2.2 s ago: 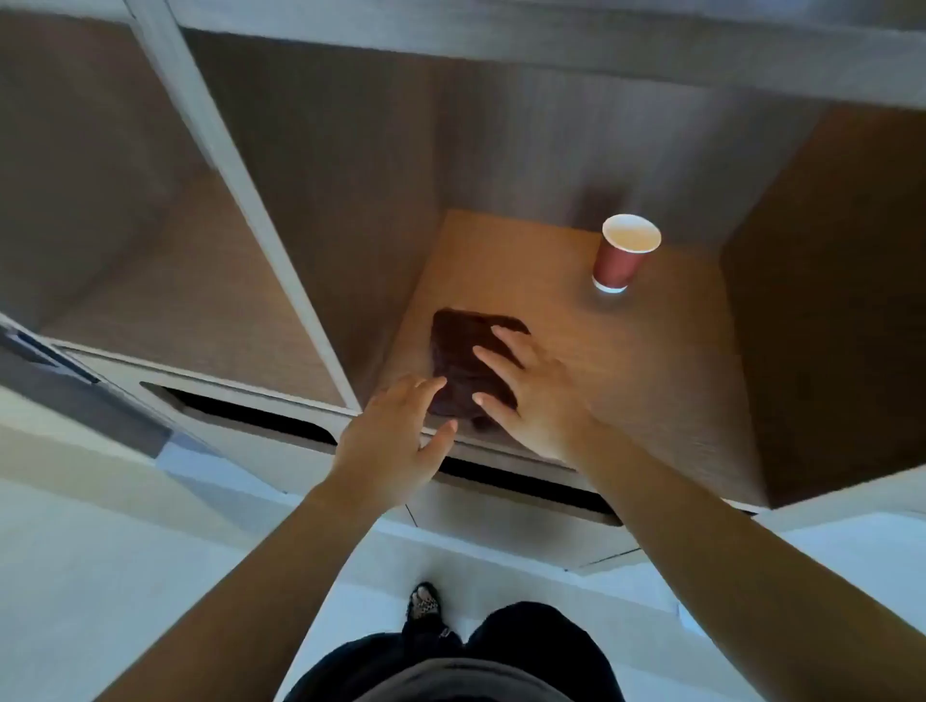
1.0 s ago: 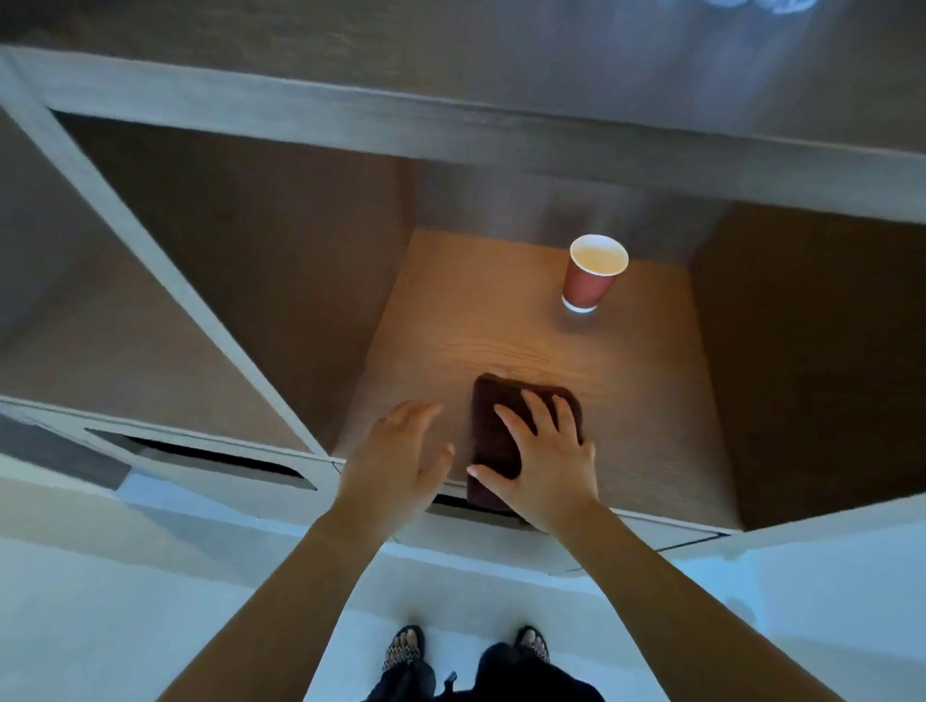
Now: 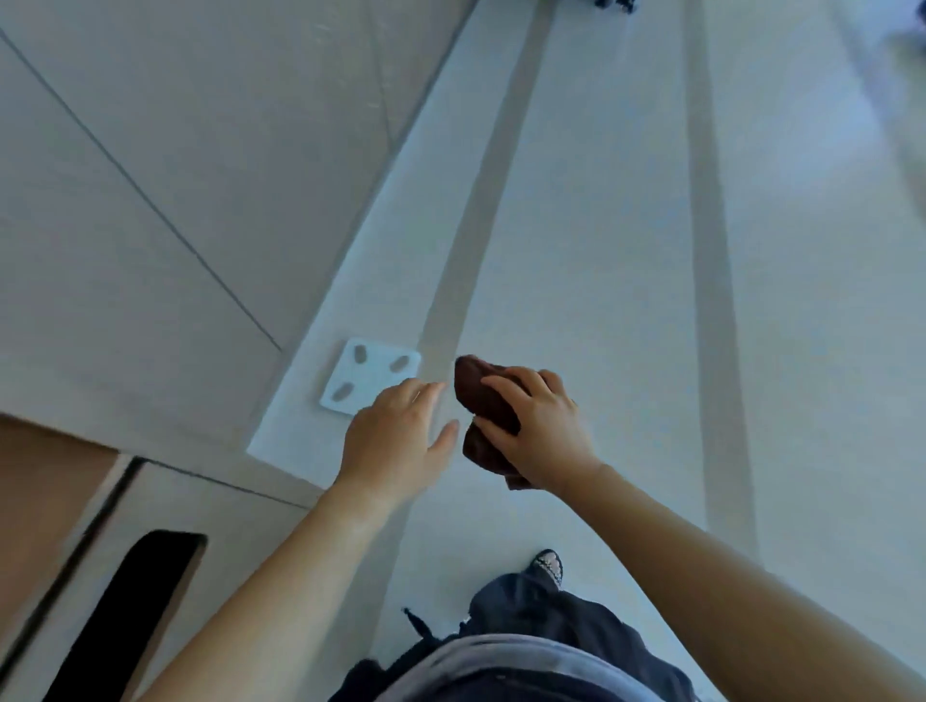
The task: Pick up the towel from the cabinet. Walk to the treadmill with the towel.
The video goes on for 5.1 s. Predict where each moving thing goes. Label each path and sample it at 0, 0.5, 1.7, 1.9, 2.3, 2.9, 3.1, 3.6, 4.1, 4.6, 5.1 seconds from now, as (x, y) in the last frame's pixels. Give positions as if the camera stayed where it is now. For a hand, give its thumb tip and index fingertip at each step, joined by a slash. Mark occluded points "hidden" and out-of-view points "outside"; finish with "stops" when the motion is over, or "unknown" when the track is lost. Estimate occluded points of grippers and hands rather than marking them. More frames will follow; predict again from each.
brown towel: (495, 420) (803, 333) outside outside outside outside outside outside outside outside outside
left hand: (456, 413)/(445, 372) (746, 289)/(737, 269) outside outside outside outside outside outside outside outside outside
right hand: (478, 418)/(487, 379) (779, 326)/(785, 306) outside outside outside outside outside outside outside outside outside

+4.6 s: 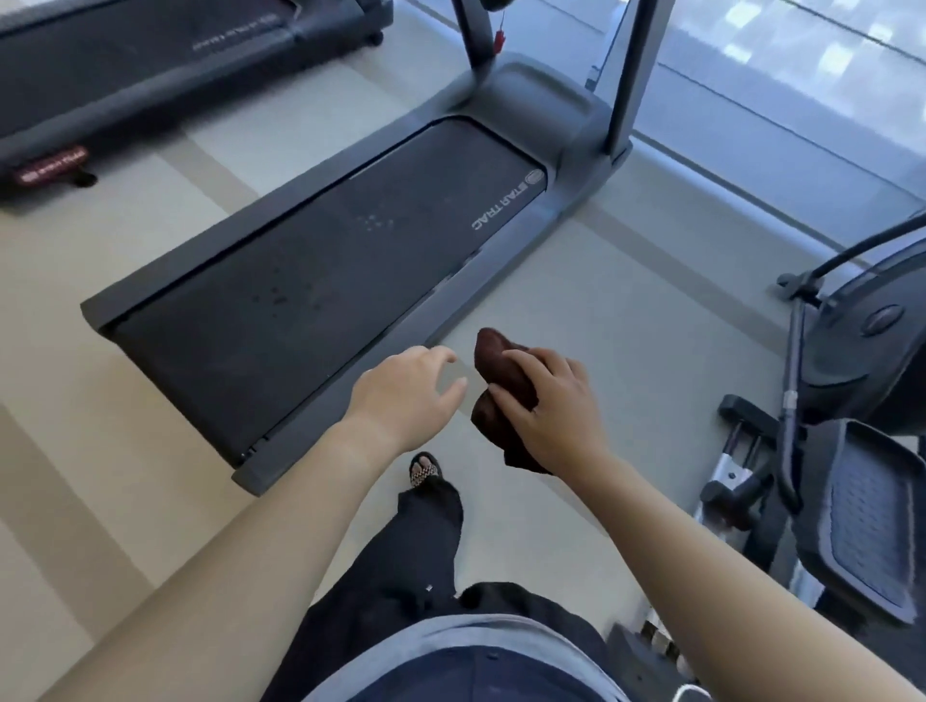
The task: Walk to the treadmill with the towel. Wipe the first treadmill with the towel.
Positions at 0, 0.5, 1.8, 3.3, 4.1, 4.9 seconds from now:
brown towel: (509, 400) (444, 255) (409, 250) (483, 160) (484, 156) (456, 133)
left hand: (461, 371)/(456, 353) (400, 243)/(390, 239) (391, 252)/(381, 252) (471, 162)/(463, 158) (467, 163)/(459, 154) (458, 157)/(451, 149)
right hand: (495, 382)/(502, 352) (429, 246)/(426, 229) (400, 246)/(394, 240) (480, 158)/(474, 151) (478, 158)/(475, 150) (453, 137)/(449, 128)

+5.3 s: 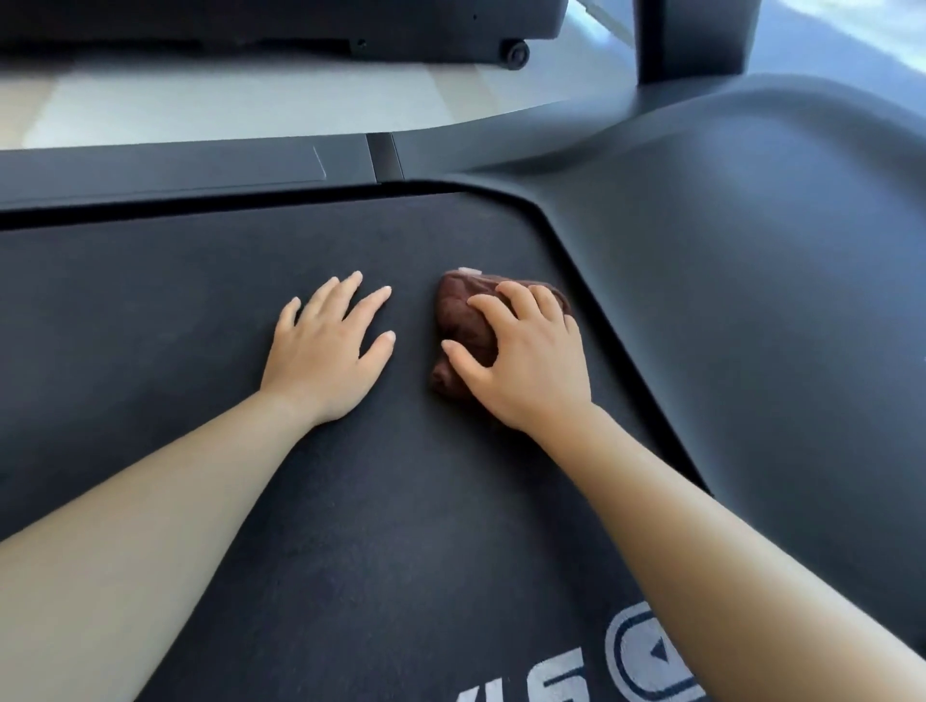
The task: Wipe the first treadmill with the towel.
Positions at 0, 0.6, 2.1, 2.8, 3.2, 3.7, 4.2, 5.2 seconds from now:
brown towel: (492, 339) (477, 260) (423, 488) (379, 267) (379, 253) (366, 398) (316, 235) (294, 672)
left hand: (385, 330)/(381, 282) (386, 322)/(386, 281) (279, 544)/(265, 457) (304, 390)/(304, 327) (304, 386)/(304, 325) (231, 384)/(226, 328) (229, 374)/(225, 317) (135, 581)/(146, 491)
right hand: (451, 341)/(473, 303) (440, 263)/(459, 230) (369, 493)/(399, 435) (337, 265)/(357, 236) (343, 256)/(364, 227) (317, 403)/(338, 356) (273, 232)/(298, 208) outside/(270, 597)

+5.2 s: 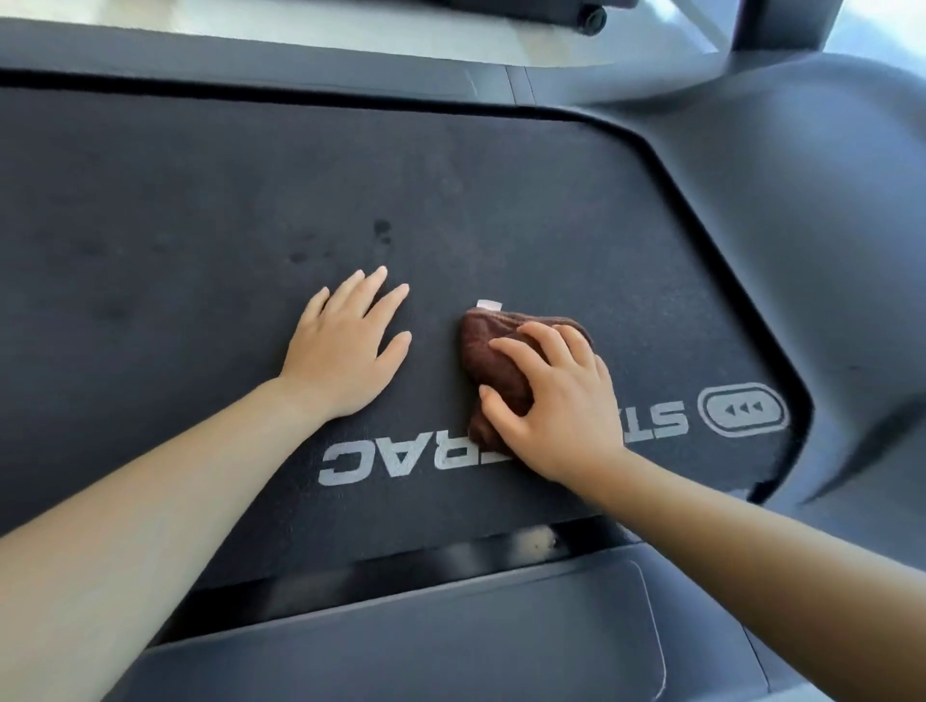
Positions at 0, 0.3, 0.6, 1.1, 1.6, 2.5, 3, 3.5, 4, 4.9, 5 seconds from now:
brown towel: (521, 379) (486, 290) (498, 359) (497, 395) (481, 414) (405, 136) (406, 212) (362, 279) (346, 195) (339, 154) (334, 184)
left hand: (403, 330)/(401, 281) (395, 343)/(396, 296) (391, 352)/(393, 305) (390, 351)/(391, 302) (353, 351)/(352, 299) (332, 226)/(325, 187) (322, 221)/(317, 189) (279, 227)/(275, 189) (272, 218)/(265, 176) (273, 215)/(257, 173) (271, 213)/(257, 174)
right hand: (486, 385)/(496, 344) (453, 289)/(465, 259) (467, 370)/(474, 326) (464, 407)/(472, 362) (445, 433)/(456, 383) (374, 126)/(386, 113) (376, 211)/(390, 186) (317, 279)/(337, 247) (308, 194)/(332, 170) (304, 151)/(324, 130) (300, 183)/(319, 158)

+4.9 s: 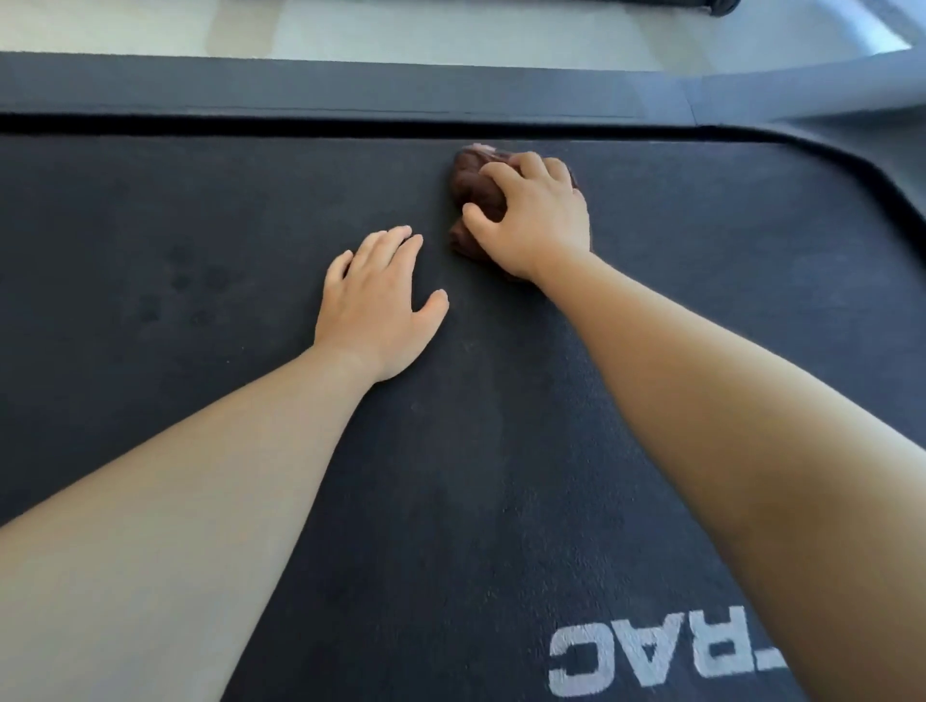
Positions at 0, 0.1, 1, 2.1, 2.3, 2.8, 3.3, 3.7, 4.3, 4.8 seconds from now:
brown towel: (505, 204) (506, 246) (531, 656) (430, 305) (435, 228) (432, 171) (413, 349) (281, 642) (320, 372) (331, 315)
left hand: (436, 286)/(415, 233) (436, 286)/(416, 234) (339, 664)/(367, 537) (339, 326)/(353, 269) (338, 326)/(355, 270) (335, 323)/(354, 266) (263, 413)/(286, 353) (182, 519)/(216, 446) (163, 527)/(194, 459) (229, 304)/(242, 251)
right hand: (469, 205)/(485, 174) (471, 248)/(486, 211) (484, 671)/(499, 578) (380, 295)/(402, 260) (387, 218)/(409, 193) (390, 165)/(415, 144) (363, 350)/(395, 306) (225, 666)/(275, 568) (266, 373)/(305, 327) (272, 309)/(308, 269)

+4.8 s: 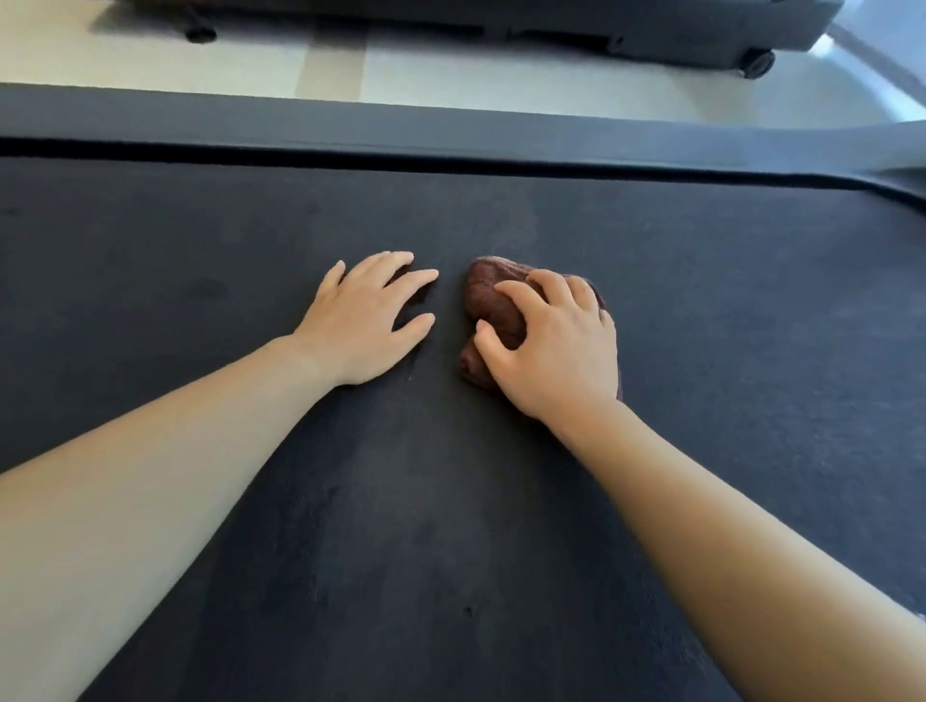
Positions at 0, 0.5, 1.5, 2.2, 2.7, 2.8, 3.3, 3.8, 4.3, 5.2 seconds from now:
brown towel: (527, 326) (506, 202) (446, 497) (419, 364) (411, 339) (414, 291) (410, 196) (346, 458) (320, 444) outside
left hand: (427, 314)/(430, 268) (431, 303)/(437, 256) (320, 431)/(349, 377) (272, 498)/(300, 418) (309, 349)/(311, 283) (312, 295)/(308, 240) (311, 265)/(304, 217) (271, 329)/(280, 281) (194, 430)/(215, 368) (107, 521)/(135, 438)
right hand: (482, 318)/(499, 285) (469, 189)/(484, 174) (392, 506)/(430, 444) (371, 370)/(398, 327) (362, 333)/(388, 300) (366, 282)/(392, 254) (373, 190)/(397, 169) (291, 463)/(332, 405) (252, 451)/(291, 396) outside/(210, 636)

